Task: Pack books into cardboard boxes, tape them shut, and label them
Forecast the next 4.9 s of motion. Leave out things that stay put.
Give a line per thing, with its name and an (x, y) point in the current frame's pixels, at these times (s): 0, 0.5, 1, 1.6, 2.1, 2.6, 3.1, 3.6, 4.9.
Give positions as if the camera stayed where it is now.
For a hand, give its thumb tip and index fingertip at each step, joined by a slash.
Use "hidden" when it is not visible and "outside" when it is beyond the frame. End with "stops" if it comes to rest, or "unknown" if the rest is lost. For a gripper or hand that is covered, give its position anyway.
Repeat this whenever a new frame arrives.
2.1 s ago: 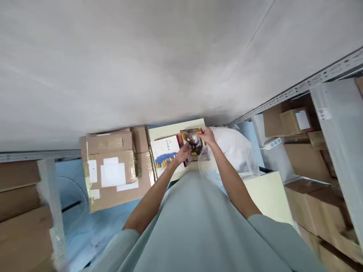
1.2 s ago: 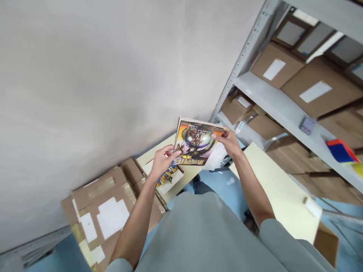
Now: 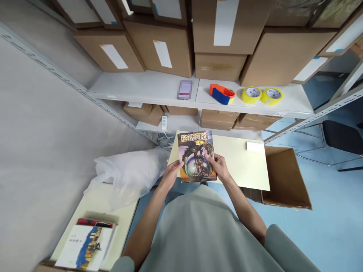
book with dragon cover: (197, 156) (205, 149) (205, 157) (204, 145) (204, 147) (204, 146) (206, 145) (219, 146) (182, 150)
left hand: (184, 162)/(187, 160) (198, 154)/(195, 152) (192, 149)/(190, 148) (190, 149)/(187, 138) (194, 150)/(185, 155) (190, 145)/(187, 152) (203, 150)/(203, 145) (217, 164)/(221, 156) (192, 151)/(191, 148)
right hand: (206, 155)/(205, 158) (215, 153)/(213, 151) (215, 151)/(213, 145) (221, 144)/(218, 137) (219, 147)/(225, 155) (225, 142)/(224, 153) (214, 148)/(215, 148) (209, 150)/(208, 157) (192, 164)/(192, 162)

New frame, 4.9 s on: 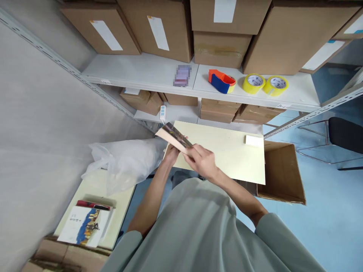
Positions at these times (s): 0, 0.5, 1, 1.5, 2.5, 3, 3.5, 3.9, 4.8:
book with dragon cover: (175, 139) (191, 153) (191, 148) (190, 156) (183, 138) stops
left hand: (186, 141)/(186, 138) (174, 149)/(173, 148) (178, 149)/(175, 147) (185, 152)/(183, 152) (139, 169)/(143, 167) (114, 173)/(117, 170) (124, 168)/(134, 164) (105, 157)/(95, 146) (140, 158)/(142, 148)
right hand: (183, 154)/(184, 151) (211, 151)/(206, 147) (203, 149)/(203, 150) (196, 155)/(198, 158) (176, 156)/(176, 154) (119, 162)/(128, 157) (114, 150)/(119, 147) (119, 142)/(126, 140) (93, 153)/(101, 149)

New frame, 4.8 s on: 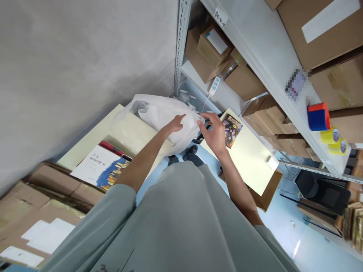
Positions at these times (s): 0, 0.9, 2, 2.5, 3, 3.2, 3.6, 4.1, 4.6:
white foam wrapping sheet: hidden (157, 132) (149, 142) (158, 141) (165, 133) (167, 133) (155, 134) (153, 128) (173, 114)
large translucent white plastic bag: (166, 119) (169, 119) (166, 118) (166, 118) (169, 115) (169, 117) (175, 125) stops
left hand: (183, 125)/(186, 116) (155, 131)/(150, 129) (143, 139)/(143, 134) (157, 139)/(159, 131) unknown
right hand: (198, 119)/(198, 116) (169, 134)/(171, 127) (164, 128)/(161, 129) (173, 137)/(169, 140) (182, 131)/(179, 134) (180, 132)/(177, 131) (166, 128)/(163, 117) (181, 110)/(174, 109) (213, 107)/(219, 111)

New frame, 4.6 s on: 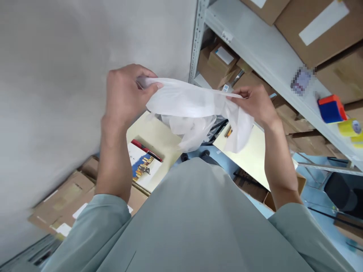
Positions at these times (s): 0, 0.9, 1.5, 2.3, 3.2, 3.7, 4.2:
white foam wrapping sheet: (196, 102) (271, 159) (264, 162) (261, 158) (262, 159) (262, 159) (259, 158)
left hand: (161, 88)/(158, 79) (251, 133)/(250, 132) (247, 141)/(245, 140) (249, 161)/(248, 146) (248, 160)/(247, 150) (248, 163)/(249, 157) (246, 163)/(247, 161)
right hand: (225, 96)/(230, 102) (286, 165)/(284, 166) (278, 172)/(274, 171) (259, 162)/(261, 158) (254, 163)/(256, 157) (263, 172)/(264, 168) (252, 164)/(248, 163)

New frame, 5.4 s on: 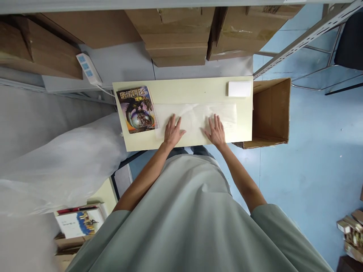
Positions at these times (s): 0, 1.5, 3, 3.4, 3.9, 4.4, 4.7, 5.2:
book with dragon cover: (137, 110) (143, 112) (213, 119) (206, 119) stops
white foam wrapping sheet: (196, 121) (196, 121) (196, 121) (196, 121) (196, 121) (189, 118) (187, 119) (185, 118)
left hand: (185, 131)/(182, 118) (136, 124)/(133, 127) (202, 129)/(198, 133) (197, 130)/(195, 132) (196, 129)/(194, 128) (197, 128)/(194, 127) stops
right hand: (204, 130)/(209, 118) (163, 125)/(162, 121) (223, 121)/(221, 124) (216, 121)/(217, 125) (229, 121)/(230, 121) (224, 124)/(225, 126) (215, 124)/(213, 124) (214, 120)/(220, 118)

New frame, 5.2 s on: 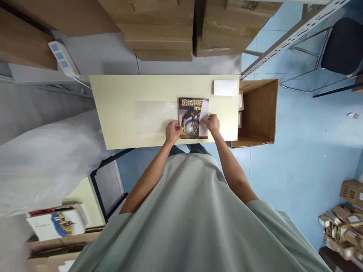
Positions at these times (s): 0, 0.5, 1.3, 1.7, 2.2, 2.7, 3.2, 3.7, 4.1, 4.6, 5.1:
book with dragon cover: (193, 118) (192, 116) (180, 118) (166, 122) (163, 123) (162, 119) (163, 119) (164, 119) (163, 119) (139, 115) (121, 108)
white foam wrapping sheet: (169, 116) (164, 116) (154, 121) (157, 122) (158, 122) (158, 120) (158, 118) (162, 119) (161, 119) (135, 115) (114, 108)
left hand: (182, 128)/(180, 124) (205, 133)/(198, 126) (185, 135)/(181, 131) (164, 132)/(160, 134) (154, 134)/(153, 136) (140, 129)/(137, 126) (144, 125)/(143, 128) (151, 123)/(150, 122) (152, 123)/(150, 120) (125, 121)/(125, 113) (110, 119)/(109, 112)
right hand: (201, 119)/(207, 117) (198, 118)/(205, 116) (185, 107)/(180, 102) (163, 109)/(162, 102) (155, 107)/(155, 104) (150, 113)/(146, 108) (177, 126)/(180, 120) (175, 126)/(177, 120) (171, 124)/(178, 120) (144, 120)/(152, 116) (130, 112)/(137, 106)

